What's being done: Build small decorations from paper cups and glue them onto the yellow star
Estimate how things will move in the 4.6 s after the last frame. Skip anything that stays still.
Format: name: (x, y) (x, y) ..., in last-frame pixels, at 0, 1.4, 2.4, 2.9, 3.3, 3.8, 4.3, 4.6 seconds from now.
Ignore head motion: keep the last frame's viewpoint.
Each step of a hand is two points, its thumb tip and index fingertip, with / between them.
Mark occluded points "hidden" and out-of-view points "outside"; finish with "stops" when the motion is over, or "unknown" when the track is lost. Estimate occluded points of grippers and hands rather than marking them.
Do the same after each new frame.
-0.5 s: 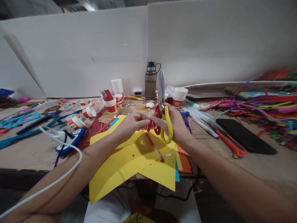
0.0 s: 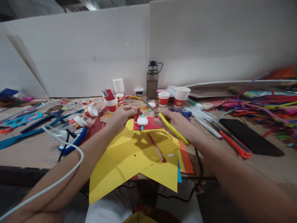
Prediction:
scissors with yellow and red handles: (160, 117) (159, 125) (164, 123) stops
small red paper strip: (138, 113) (134, 113) (138, 116) (146, 117) (148, 119) hidden hidden hidden
left hand: (140, 111)/(139, 113) (135, 112)/(131, 114) (140, 112)/(138, 115) (146, 113)/(145, 116) (150, 115)/(149, 117) (142, 116)/(138, 119) (138, 121)/(138, 122) (137, 115)/(137, 118)
right hand: (154, 121)/(157, 121) (150, 128)/(153, 132) (165, 125)/(165, 124) (153, 118)/(152, 118) (151, 119)/(151, 123) (165, 118)/(167, 121) (162, 119)/(164, 121) (158, 110)/(160, 115)

